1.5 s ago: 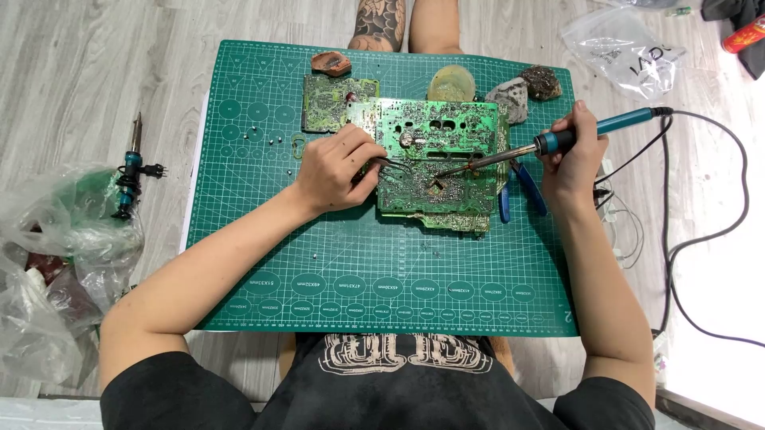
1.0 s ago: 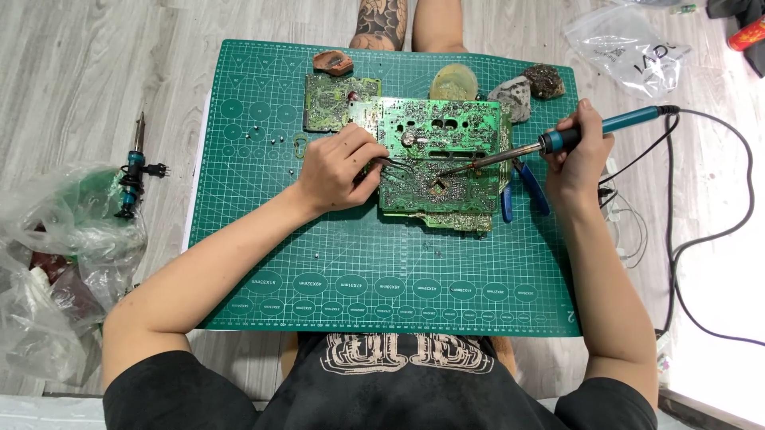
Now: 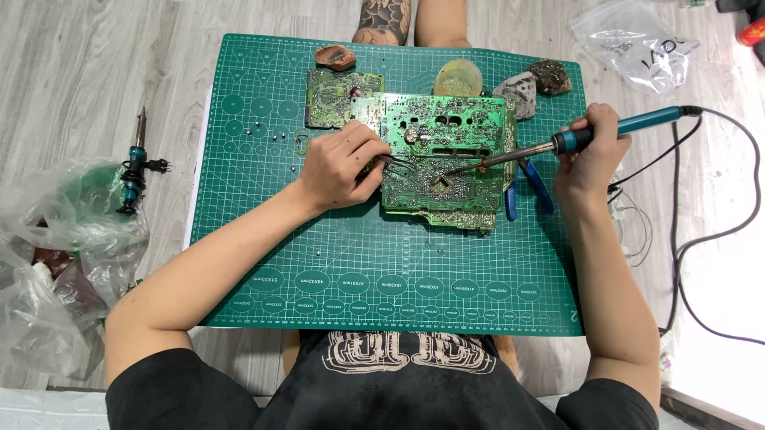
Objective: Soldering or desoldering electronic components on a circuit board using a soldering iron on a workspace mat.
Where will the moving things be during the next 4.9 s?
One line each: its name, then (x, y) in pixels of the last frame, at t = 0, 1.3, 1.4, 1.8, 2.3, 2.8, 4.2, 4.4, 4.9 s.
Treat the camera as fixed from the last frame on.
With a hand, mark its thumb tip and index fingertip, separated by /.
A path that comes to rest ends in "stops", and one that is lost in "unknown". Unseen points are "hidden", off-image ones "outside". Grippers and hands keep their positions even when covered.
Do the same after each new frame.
curved metal tweezers: (387, 159) (389, 158) (391, 157) (390, 155) (383, 164) (369, 221) (379, 226) (378, 222) (380, 218)
left hand: (381, 155)/(386, 151) (384, 154)/(391, 149) (382, 156)/(393, 147) (379, 156)/(392, 150) (381, 158)/(371, 165) (371, 204)/(353, 190) (367, 218)/(357, 217) (366, 218)/(356, 216) (368, 217)/(365, 210)
right hand: (600, 108)/(589, 117) (601, 107)/(591, 114) (600, 107)/(590, 117) (606, 106)/(597, 113) (604, 105)/(595, 118) (611, 108)/(603, 114) (617, 101)/(604, 118) stops

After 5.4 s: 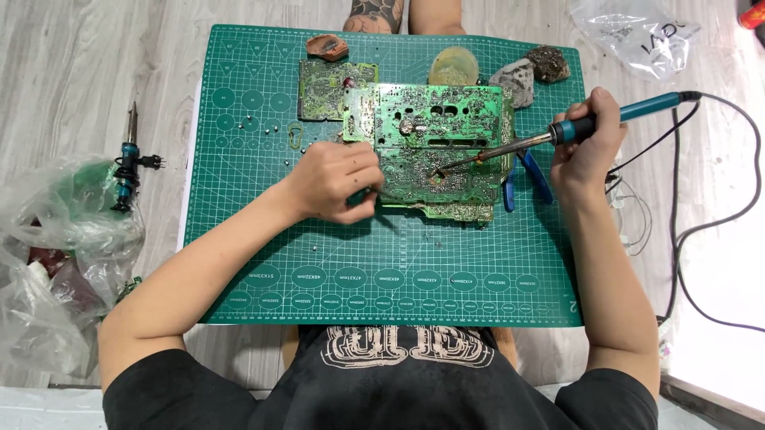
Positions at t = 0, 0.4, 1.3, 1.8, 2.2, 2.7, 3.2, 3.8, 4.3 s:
teal-handled soldering iron with long black cord: (559, 134) (551, 135) (538, 136) (542, 135) (540, 137) (539, 137) (541, 138) (540, 142) (539, 136)
curved metal tweezers: (374, 195) (362, 145) (377, 161) stops
left hand: (377, 186)/(372, 184) (364, 148)/(363, 145) (375, 161)/(367, 161) (372, 158)/(370, 158) (371, 159)/(369, 159) (371, 158)/(369, 158) (372, 158)/(370, 158) (374, 162)/(364, 163) (373, 159)/(365, 162)
right hand: (605, 92)/(587, 114) (594, 91)/(571, 120) (578, 92)/(565, 118) (580, 98)/(567, 115) (576, 100)/(566, 114) (576, 97)/(567, 106) (575, 98)/(567, 112) (570, 91)/(558, 119) (571, 91)/(555, 119)

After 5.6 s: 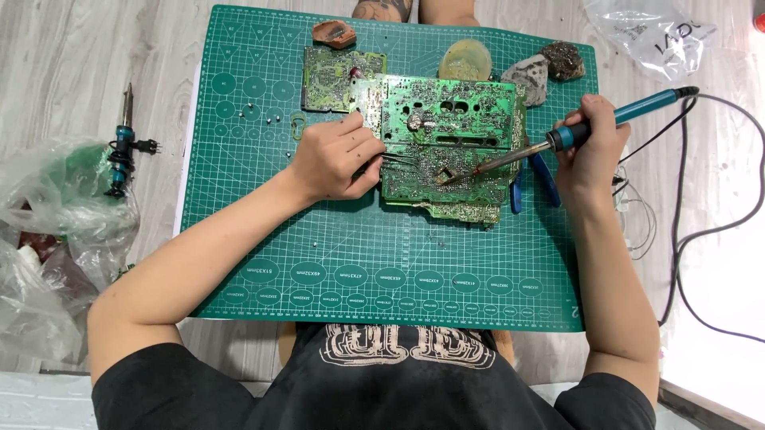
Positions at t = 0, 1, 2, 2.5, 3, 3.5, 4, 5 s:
teal-handled soldering iron with long black cord: (558, 140) (559, 137) (570, 136) (578, 132) (569, 131) (561, 132) stops
right hand: (593, 99)/(583, 106) (593, 95)/(580, 119) (607, 95)/(595, 114) (617, 94)/(601, 115) (609, 93)/(592, 116) (599, 93)/(586, 109) (599, 97)/(587, 110) (598, 96)/(588, 103)

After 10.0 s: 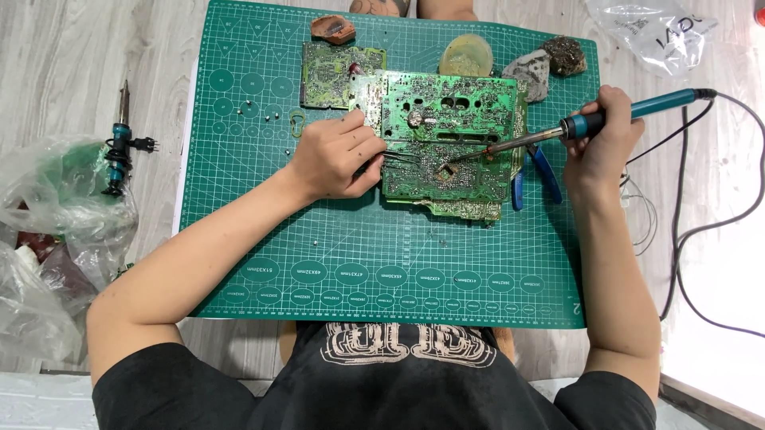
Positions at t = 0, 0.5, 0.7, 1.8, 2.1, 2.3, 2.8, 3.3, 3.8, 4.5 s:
curved metal tweezers: (386, 154) (387, 154) (386, 155) (386, 154) (386, 153) (386, 154) (386, 151) (386, 151) (385, 141) (378, 115)
left hand: (380, 152)/(376, 151) (381, 151)/(377, 151) (381, 152)/(377, 152) (380, 153)/(376, 152) (380, 153)/(376, 151) (379, 152)/(377, 151) (381, 150)/(377, 149) (381, 148)/(381, 146) (378, 141)/(378, 139) (366, 116)/(368, 112)
right hand: (612, 90)/(594, 112) (596, 91)/(581, 114) (596, 91)/(582, 115) (609, 89)/(592, 111) (605, 90)/(589, 113) (605, 89)/(588, 114) (597, 93)/(582, 112) (606, 91)/(589, 115) (611, 92)/(591, 114) (600, 97)/(591, 114)

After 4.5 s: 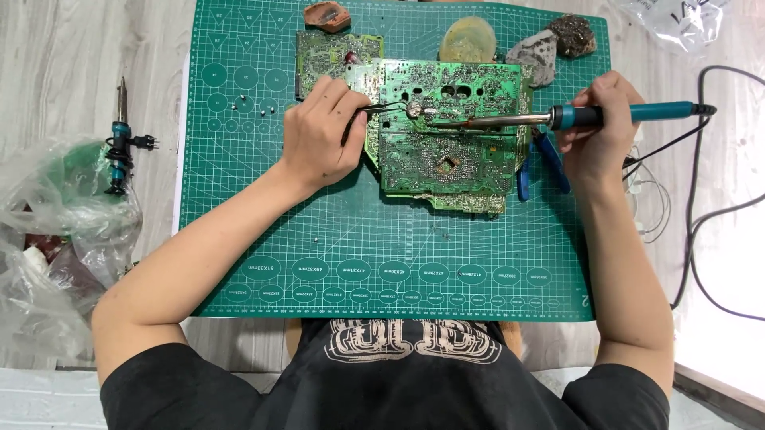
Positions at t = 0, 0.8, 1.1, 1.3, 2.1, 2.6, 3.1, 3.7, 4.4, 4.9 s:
right hand: (604, 81)/(595, 100) (594, 83)/(587, 96) (595, 82)/(583, 96) (591, 82)/(583, 97) (586, 82)/(578, 103) (593, 80)/(577, 104) (595, 78)/(578, 100) (586, 80)/(571, 104) stops

